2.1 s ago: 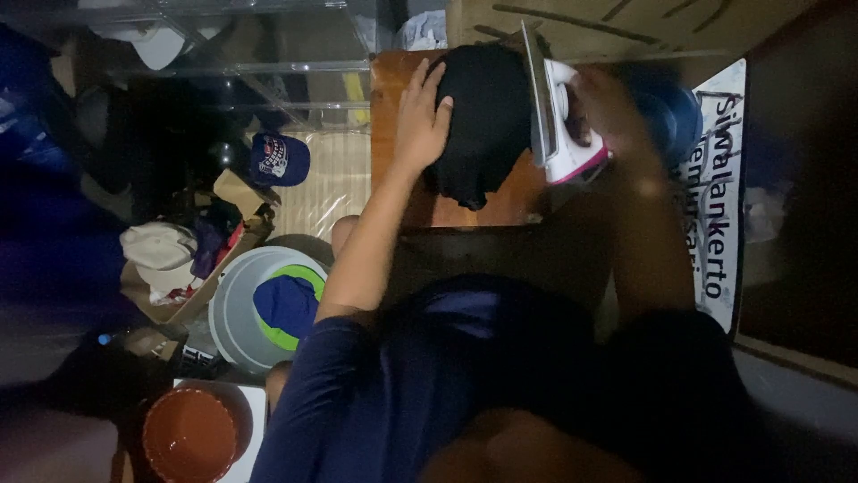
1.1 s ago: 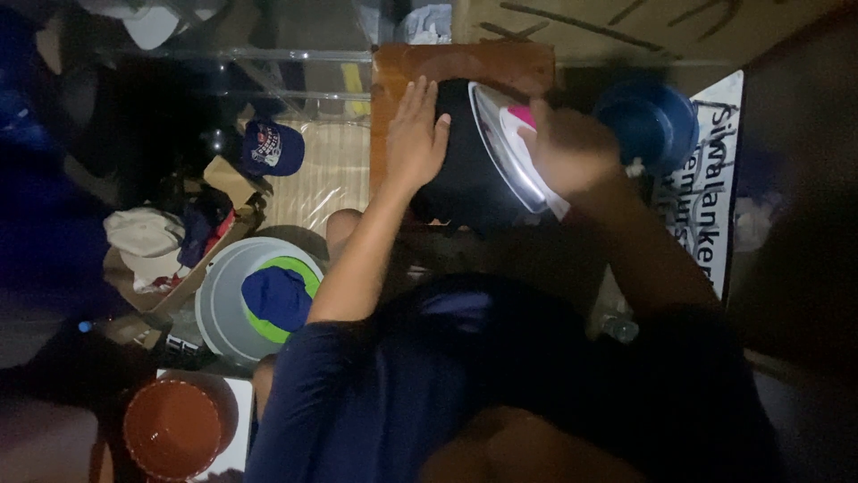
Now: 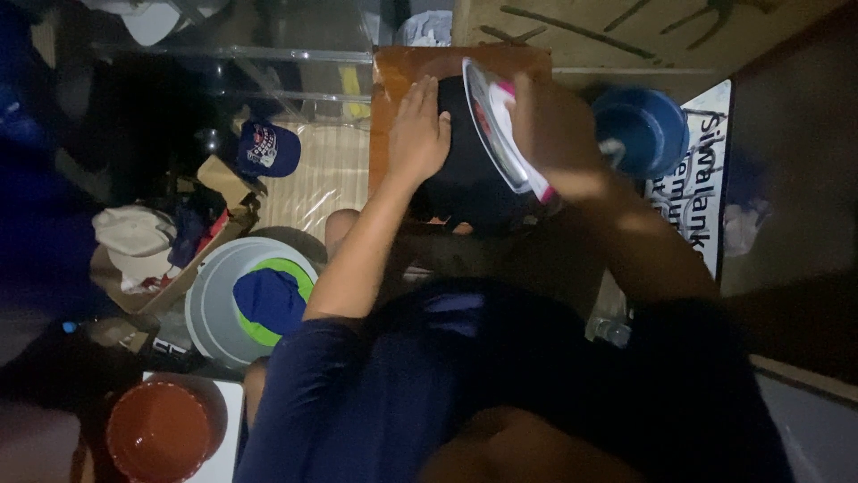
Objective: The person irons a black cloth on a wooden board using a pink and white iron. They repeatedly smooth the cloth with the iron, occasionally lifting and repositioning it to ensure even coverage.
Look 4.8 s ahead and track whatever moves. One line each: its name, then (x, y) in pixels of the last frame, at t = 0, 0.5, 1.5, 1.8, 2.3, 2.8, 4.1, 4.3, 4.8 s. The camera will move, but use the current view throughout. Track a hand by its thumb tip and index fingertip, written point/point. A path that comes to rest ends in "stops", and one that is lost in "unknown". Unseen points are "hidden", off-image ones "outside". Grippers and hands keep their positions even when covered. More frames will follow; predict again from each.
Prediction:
pink and white iron: (504, 129) (489, 110) (486, 117) (507, 154) (479, 87) (507, 153) (476, 88) (478, 102) (500, 139)
right hand: (506, 102)/(517, 94) (492, 78)/(507, 70) (498, 85)/(504, 83) (515, 137)/(535, 136) (488, 49)/(495, 39) (516, 128)/(529, 138) (499, 43)/(495, 43) (497, 63)/(499, 63) (523, 127)/(533, 123)

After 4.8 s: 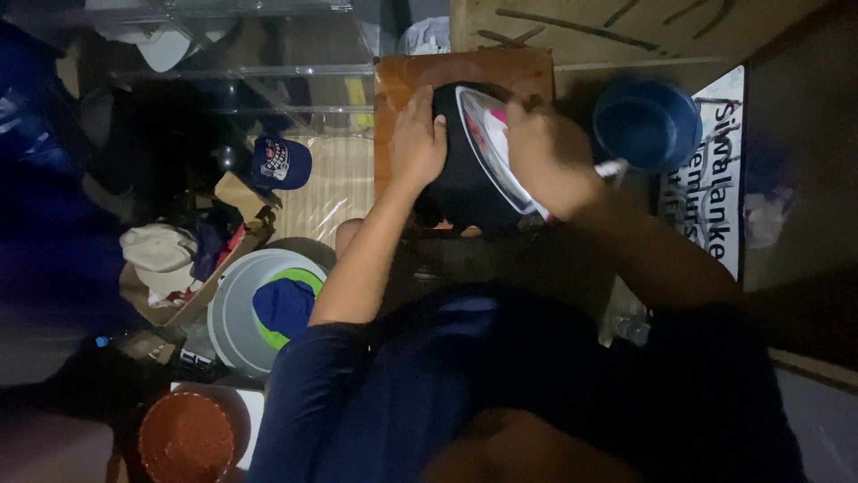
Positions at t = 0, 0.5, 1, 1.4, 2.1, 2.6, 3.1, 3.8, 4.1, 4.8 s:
pink and white iron: (496, 148) (473, 117) (487, 142) (465, 99) (479, 113) (494, 146) (483, 132) (499, 162) (501, 162) (466, 96)
right hand: (518, 135)/(528, 130) (487, 89)/(489, 80) (510, 121)/(513, 116) (485, 69)/(482, 59) (503, 78)/(504, 76) (520, 117)/(525, 112) (487, 100)/(508, 99) (505, 138)/(519, 140) (508, 137)/(520, 146) (464, 60)/(481, 53)

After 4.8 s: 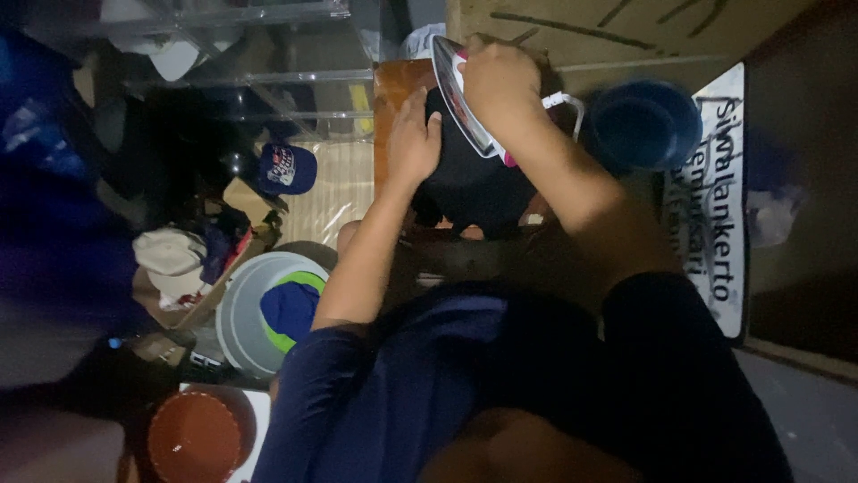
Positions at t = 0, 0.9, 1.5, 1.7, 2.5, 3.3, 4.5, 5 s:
pink and white iron: (466, 98) (535, 111) (543, 93) (534, 83) (533, 106) (530, 112) stops
black cloth: (468, 166) (474, 160) (462, 157) (463, 157) (462, 157) (471, 147) (457, 153) (453, 156)
left hand: (435, 114)/(423, 88) (437, 114)/(427, 87) (425, 109)/(429, 82) (426, 109)/(430, 82) (383, 129)/(369, 112) (453, 228)/(425, 197) (432, 233)/(434, 225) (415, 209)/(430, 195)
right hand: (462, 63)/(479, 56) (550, 90)/(561, 70) (556, 98)/(573, 82) (543, 109)/(552, 94) (534, 140)/(557, 120) (521, 216)/(527, 210) (518, 200)/(528, 180) (502, 203)/(497, 187)

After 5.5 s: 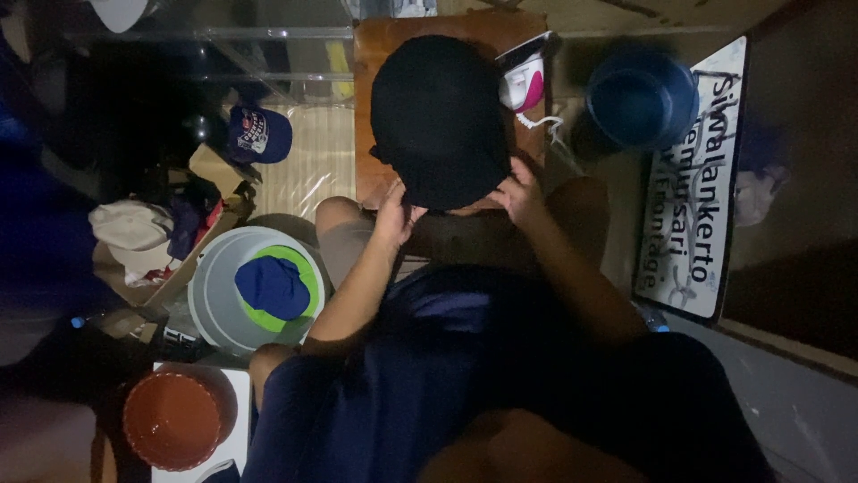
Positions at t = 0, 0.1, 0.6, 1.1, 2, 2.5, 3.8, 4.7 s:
left hand: (407, 181)/(413, 172) (403, 183)/(400, 182) (401, 185)/(400, 180) (420, 221)/(415, 184) (427, 209)/(424, 192) (420, 219)/(411, 192) (414, 209)/(416, 182) (391, 165)/(400, 154)
right hand: (503, 179)/(503, 167) (497, 171)/(511, 144) (498, 177)/(493, 175) (480, 216)/(477, 196) (463, 202)/(457, 198) (464, 201)/(460, 186) (515, 190)/(503, 180) (508, 159)/(491, 159)

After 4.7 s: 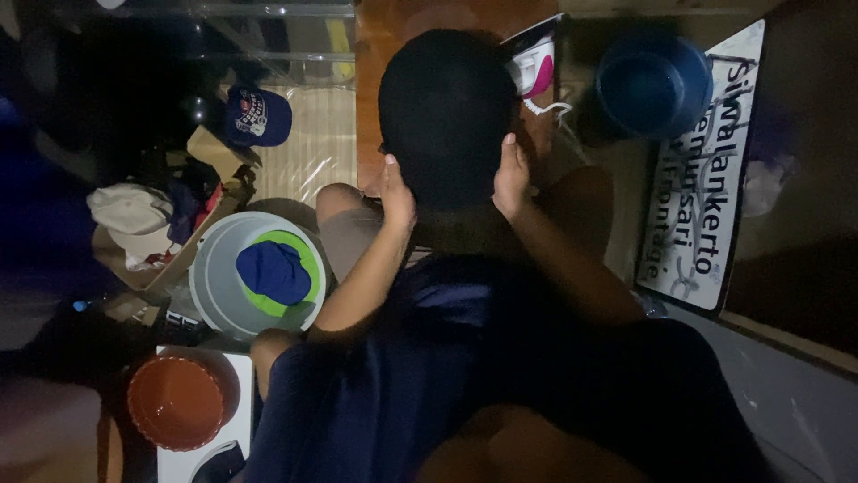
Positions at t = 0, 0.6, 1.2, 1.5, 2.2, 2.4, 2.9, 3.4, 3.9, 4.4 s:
pink and white iron: (534, 62) (534, 62) (534, 62) (534, 62) (534, 62) (532, 58) (534, 60) (532, 56) (544, 42) (482, 77)
left hand: (394, 146)/(404, 134) (384, 160)/(391, 152) (376, 157)/(368, 151) (410, 137)/(383, 108) (429, 91)/(399, 44) (434, 92)/(406, 41) (440, 94)/(414, 40) (440, 86)/(413, 37) (439, 87)/(411, 36) (438, 86)/(398, 37)
right hand: (515, 141)/(497, 141) (513, 135)/(505, 147) (526, 129)/(524, 136) (526, 102)/(528, 75) (532, 104)/(550, 78) (526, 79)/(557, 54) (526, 84)/(548, 59) (526, 80)/(550, 52) (557, 45)/(571, 24) (483, 35)/(501, 20)

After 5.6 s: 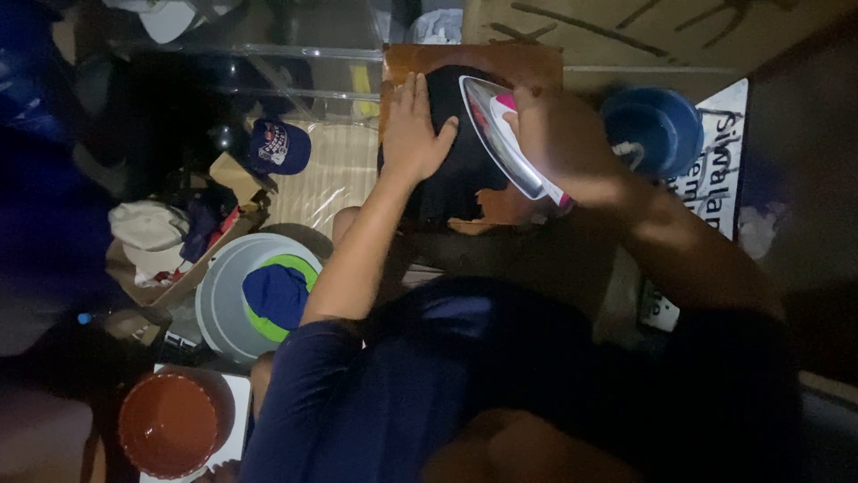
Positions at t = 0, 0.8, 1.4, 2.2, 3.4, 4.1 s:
pink and white iron: (508, 140) (488, 124) (464, 78) (465, 75) (484, 107) (462, 75)
right hand: (505, 118)/(520, 104) (486, 101)/(508, 95) (458, 40)/(481, 39) (458, 34)/(477, 44) (480, 76)/(497, 65) (451, 35)/(476, 22)

